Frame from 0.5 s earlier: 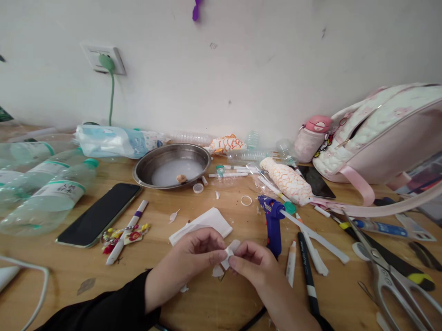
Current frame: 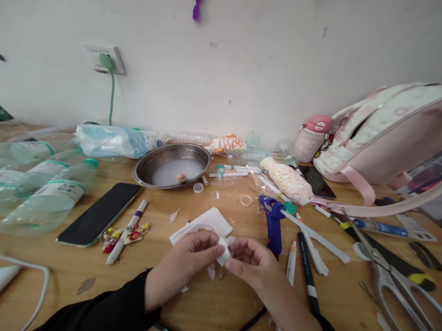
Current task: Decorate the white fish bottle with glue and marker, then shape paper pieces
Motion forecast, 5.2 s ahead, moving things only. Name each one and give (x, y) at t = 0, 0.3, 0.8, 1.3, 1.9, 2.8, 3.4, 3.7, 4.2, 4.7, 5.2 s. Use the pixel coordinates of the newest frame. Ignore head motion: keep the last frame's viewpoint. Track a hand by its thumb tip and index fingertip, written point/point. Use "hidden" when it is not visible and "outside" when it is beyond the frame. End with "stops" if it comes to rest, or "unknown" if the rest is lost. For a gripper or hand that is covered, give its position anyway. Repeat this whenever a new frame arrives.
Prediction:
small white paper piece: (224, 251) (226, 248) (227, 257) (224, 259) (226, 256) (228, 270) (227, 259) (227, 262) (224, 254) (225, 256) (224, 251)
left hand: (229, 247)/(218, 259) (228, 244)/(220, 257) (229, 249)/(217, 260) (228, 252)/(217, 261) (231, 252)/(220, 263) (230, 262)/(232, 266) (228, 253)/(225, 259) (230, 257)/(224, 263) (231, 253)/(225, 262) (230, 254)/(222, 267) (225, 241)/(217, 259)
right hand: (223, 263)/(229, 254) (236, 245)/(230, 239) (237, 246)/(233, 253) (221, 261)/(226, 264) (225, 256)/(227, 262) (230, 264)/(226, 276) (229, 255)/(230, 263) (226, 263)/(231, 263) (227, 256)/(228, 259) (229, 256)/(226, 255) (233, 263)/(231, 266)

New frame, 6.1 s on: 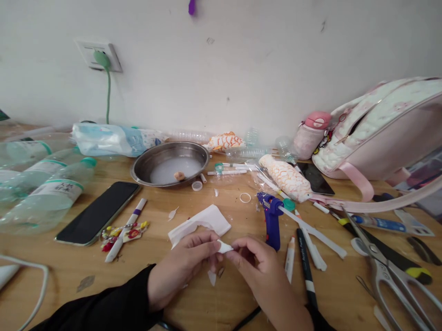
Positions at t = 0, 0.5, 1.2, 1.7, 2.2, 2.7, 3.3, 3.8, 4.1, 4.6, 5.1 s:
small white paper piece: (224, 246) (223, 246) (224, 247) (223, 246) (225, 249) (226, 248) (234, 242) (223, 248) (227, 246) (222, 248) (225, 249)
left hand: (226, 244)/(221, 253) (222, 244)/(217, 256) (229, 246)/(221, 259) (230, 244)/(220, 261) (230, 252)/(221, 268) (228, 246)/(223, 255) (227, 249)/(234, 243) (227, 243)/(224, 255) (220, 232)/(221, 249) (225, 239)/(218, 248) (228, 244)/(221, 250)
right hand: (227, 253)/(227, 258) (227, 254)/(221, 257) (229, 248)/(220, 247) (227, 247)/(224, 251) (228, 253)/(225, 255) (230, 249)/(228, 254) (241, 249)/(237, 257) (226, 259)/(227, 258) (227, 252)/(228, 261) (236, 257)/(227, 254) (229, 254)/(225, 256)

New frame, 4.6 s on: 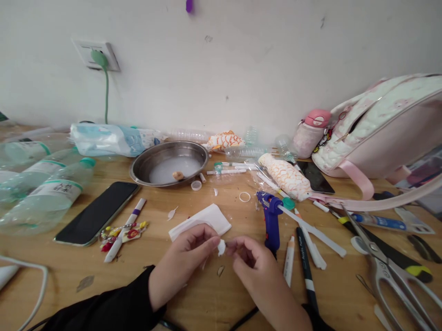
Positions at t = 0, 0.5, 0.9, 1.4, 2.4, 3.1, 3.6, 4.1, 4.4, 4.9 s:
small white paper piece: (221, 247) (224, 248) (224, 252) (224, 251) (227, 248) (223, 250) (227, 240) (222, 250) (224, 243) (222, 248)
left hand: (224, 238)/(217, 248) (227, 243)/(220, 249) (223, 245)/(220, 252) (224, 246)/(218, 256) (225, 244)/(220, 256) (226, 247)/(221, 257) (230, 249)/(224, 251) (225, 250)/(217, 254) (225, 256)/(221, 250) (224, 247)/(219, 253)
right hand: (235, 256)/(226, 253) (228, 253)/(224, 255) (226, 253)/(222, 258) (226, 256)/(224, 260) (231, 251)/(224, 251) (230, 249)/(227, 254) (235, 242)/(232, 248) (226, 260)/(227, 263) (228, 249)/(226, 256) (225, 257)/(224, 262)

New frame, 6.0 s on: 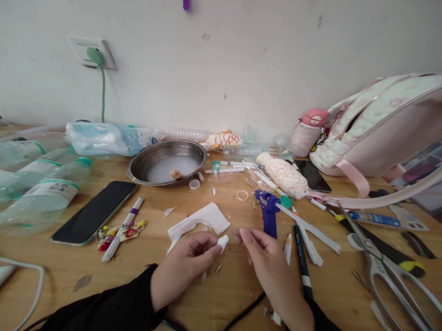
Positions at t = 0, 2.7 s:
left hand: (226, 249)/(216, 262) (217, 229)/(220, 224)
right hand: (239, 230)/(231, 241) (245, 295)/(232, 301)

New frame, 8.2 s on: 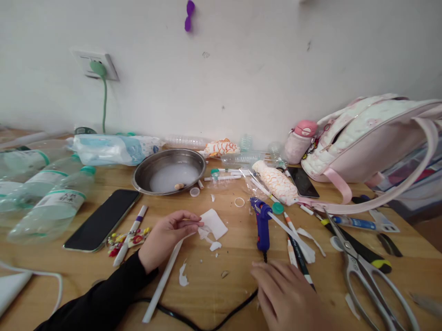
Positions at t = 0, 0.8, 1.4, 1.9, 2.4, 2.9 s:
blue hot glue gun: (262, 219) (262, 219) (262, 219) (282, 243) (271, 238) (263, 234)
left hand: (200, 226)/(198, 222) (206, 254)/(212, 271) (207, 268)/(212, 282) (207, 264)/(212, 281) (205, 258)/(209, 276) (204, 255)/(209, 272)

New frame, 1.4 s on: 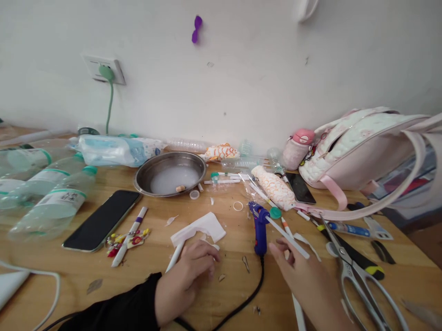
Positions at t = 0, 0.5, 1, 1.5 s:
blue hot glue gun: (260, 223) (279, 247) (269, 242) (261, 238)
left hand: (206, 270)/(210, 285) (206, 266)/(211, 283) (204, 260)/(208, 278) (203, 258)/(208, 274)
right hand: (276, 246)/(277, 246) (277, 270)/(275, 262) unknown

